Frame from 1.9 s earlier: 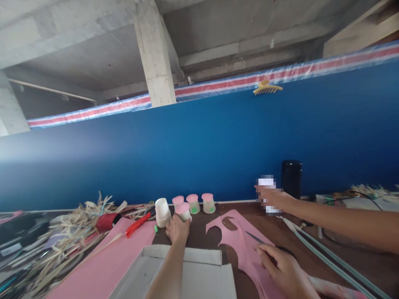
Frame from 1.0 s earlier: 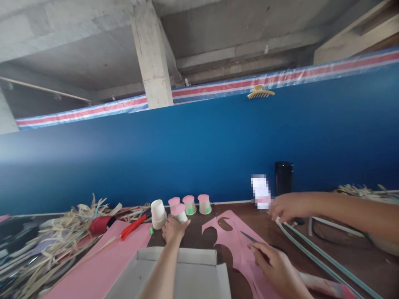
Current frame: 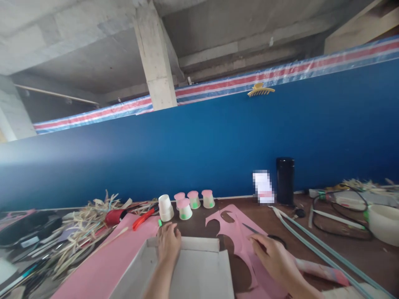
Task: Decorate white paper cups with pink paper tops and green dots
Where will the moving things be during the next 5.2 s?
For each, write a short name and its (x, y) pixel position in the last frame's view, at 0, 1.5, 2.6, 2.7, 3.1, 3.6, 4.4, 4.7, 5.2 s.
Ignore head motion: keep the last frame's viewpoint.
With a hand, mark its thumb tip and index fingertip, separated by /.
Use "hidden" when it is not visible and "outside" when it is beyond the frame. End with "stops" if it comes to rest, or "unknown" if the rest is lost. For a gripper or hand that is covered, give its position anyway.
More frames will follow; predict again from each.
white paper cup: (165, 206) (165, 206) (165, 206) (165, 206) (164, 203) (162, 196) (168, 183) (206, 198) (250, 215)
left hand: (175, 230)/(175, 224) (176, 229)/(178, 225) (168, 197)/(155, 195) (167, 197)/(157, 195) (166, 195)/(159, 192) (163, 189)/(157, 186) (162, 175)/(159, 178) (200, 186)/(198, 188) (250, 205)/(236, 196)
right hand: (254, 240)/(247, 242) (261, 234)/(254, 233) (270, 232)/(264, 228) (268, 231)/(263, 228) (268, 231)/(262, 229) (266, 232)/(261, 230) (266, 230)/(260, 226) (259, 226)/(254, 226) (262, 222)/(262, 226)

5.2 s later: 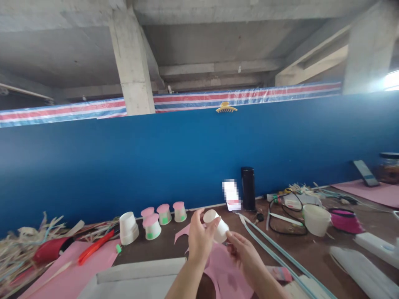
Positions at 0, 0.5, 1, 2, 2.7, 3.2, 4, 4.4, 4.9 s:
white paper cup: (216, 226) (226, 218) (222, 222) (209, 218) (214, 220) (215, 219) (219, 221) stops
left hand: (215, 216)/(205, 208) (220, 228)/(221, 237) (216, 233)/(217, 237) (208, 230)/(207, 230) (212, 230)/(210, 233) (212, 229)/(211, 233) (216, 230)/(215, 233) stops
right hand: (226, 232)/(227, 236) (233, 229)/(235, 232) (227, 234)/(228, 239) (241, 229)/(238, 230) (241, 224)/(240, 223) (239, 204)/(239, 204) (272, 211)/(275, 206) (278, 217)/(275, 219) (265, 203)/(264, 197)

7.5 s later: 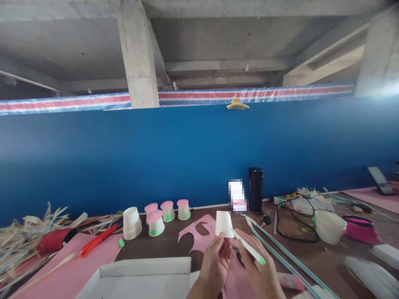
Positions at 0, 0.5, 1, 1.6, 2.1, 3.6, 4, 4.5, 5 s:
left hand: (221, 234)/(222, 236) (227, 236)/(228, 238) (227, 237)/(228, 237) (228, 237)/(229, 238) (228, 237)/(229, 238) (229, 238)/(232, 240) (229, 237)/(231, 239) (227, 236)/(229, 238) (226, 236)/(228, 238)

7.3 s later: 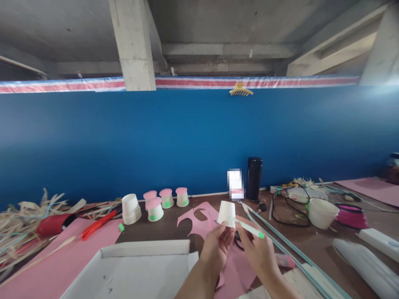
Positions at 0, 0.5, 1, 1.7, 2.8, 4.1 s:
left hand: (224, 223)/(225, 223) (223, 222)/(223, 223) (222, 221)/(222, 223) (220, 222)/(221, 222) (220, 222)/(220, 222) (217, 220)/(216, 218)

